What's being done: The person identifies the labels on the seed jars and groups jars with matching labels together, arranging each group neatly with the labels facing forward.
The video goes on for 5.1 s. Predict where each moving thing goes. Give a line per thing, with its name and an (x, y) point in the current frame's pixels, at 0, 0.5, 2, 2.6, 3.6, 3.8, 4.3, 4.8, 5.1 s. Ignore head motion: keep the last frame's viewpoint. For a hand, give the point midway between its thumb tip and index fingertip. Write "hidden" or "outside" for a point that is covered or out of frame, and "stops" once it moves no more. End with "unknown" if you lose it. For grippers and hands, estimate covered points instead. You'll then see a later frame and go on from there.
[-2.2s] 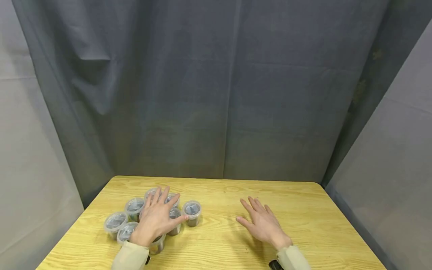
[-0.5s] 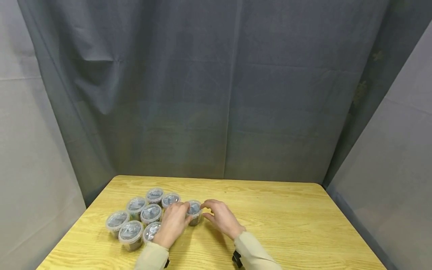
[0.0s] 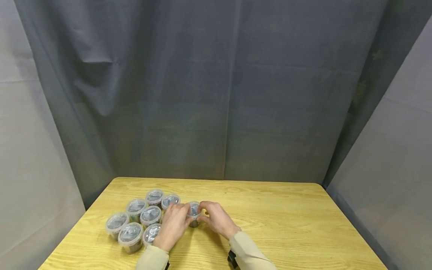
seed jar with orange label: (194, 213) (202, 213) (221, 205) (225, 210) stops
left hand: (198, 215) (207, 213) (222, 204) (227, 208) stops
right hand: (204, 214) (212, 215) (238, 207) (239, 207) (237, 198) stops

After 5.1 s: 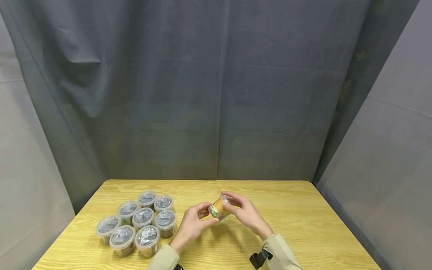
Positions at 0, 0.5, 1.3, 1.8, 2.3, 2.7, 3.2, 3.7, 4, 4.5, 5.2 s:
seed jar with orange label: (219, 208) (219, 207) (219, 205) (220, 202) (222, 202) (229, 210) (236, 206) (244, 202) (249, 200) (253, 197) (253, 195)
left hand: (222, 209) (223, 209) (222, 206) (225, 203) (227, 203) (232, 199) (240, 202) (247, 200) (248, 198) (252, 200) (252, 197)
right hand: (228, 196) (229, 199) (234, 203) (236, 199) (237, 199) (241, 206) (246, 205) (253, 204) (259, 201) (262, 198) (261, 195)

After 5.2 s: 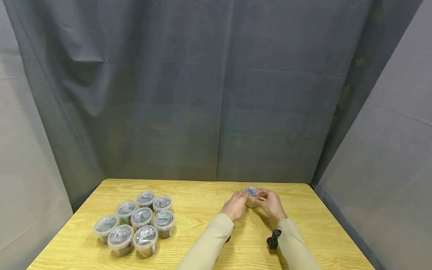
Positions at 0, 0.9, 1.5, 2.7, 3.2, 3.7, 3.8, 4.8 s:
seed jar with teal label: (164, 224) (164, 224) (164, 224) (164, 224) (166, 223) (167, 223) (168, 223) (190, 214)
left hand: (250, 198) (231, 197) (214, 209) (182, 211) (174, 220) (177, 223) (178, 224) (196, 209)
right hand: (259, 197) (252, 194) (236, 201) (201, 219) (184, 219) (180, 222) (181, 223) (202, 216)

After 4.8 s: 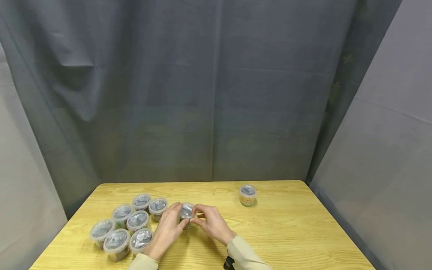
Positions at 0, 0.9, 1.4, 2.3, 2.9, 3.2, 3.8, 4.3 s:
seed jar with teal label: (186, 215) (202, 208) (207, 204) (213, 205) (213, 205) (212, 206) (215, 204) (214, 202)
left hand: (193, 210) (207, 202) (211, 201) (216, 204) stops
right hand: (198, 216) (215, 209) (223, 204) (227, 203) (227, 204) (227, 203) (230, 201) (229, 199)

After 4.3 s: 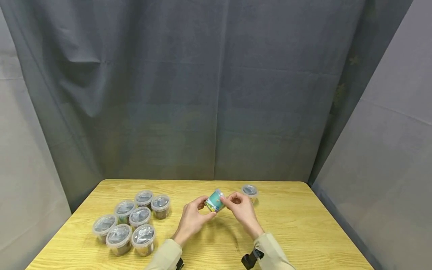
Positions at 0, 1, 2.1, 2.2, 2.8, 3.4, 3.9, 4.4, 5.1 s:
seed jar with teal label: (216, 201) (218, 200) (225, 207) (227, 208) (236, 214) (251, 213) (254, 211) stops
left hand: (219, 203) (223, 202) (226, 197) (227, 197) (240, 211) (253, 210) stops
right hand: (231, 198) (233, 197) (238, 203) (239, 205) (246, 212) (261, 213) (264, 211) stops

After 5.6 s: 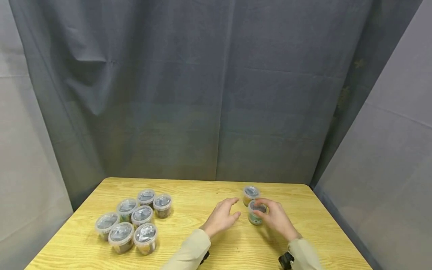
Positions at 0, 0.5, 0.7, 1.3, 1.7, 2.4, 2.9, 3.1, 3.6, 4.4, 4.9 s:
clear lidded seed jar: (146, 238) (146, 238) (146, 238) (146, 238) (146, 238) (146, 238) (146, 239) (146, 238) (148, 238) (170, 227) (185, 222)
left hand: (245, 203) (226, 200) (218, 202) (192, 209) (175, 220) (161, 239) (160, 239) (158, 238) (158, 239) (183, 225) (195, 219)
right hand: (258, 205) (239, 211) (234, 213) (214, 218) (199, 223) (173, 230) (163, 232) (162, 233) (163, 237) (181, 231) (196, 225)

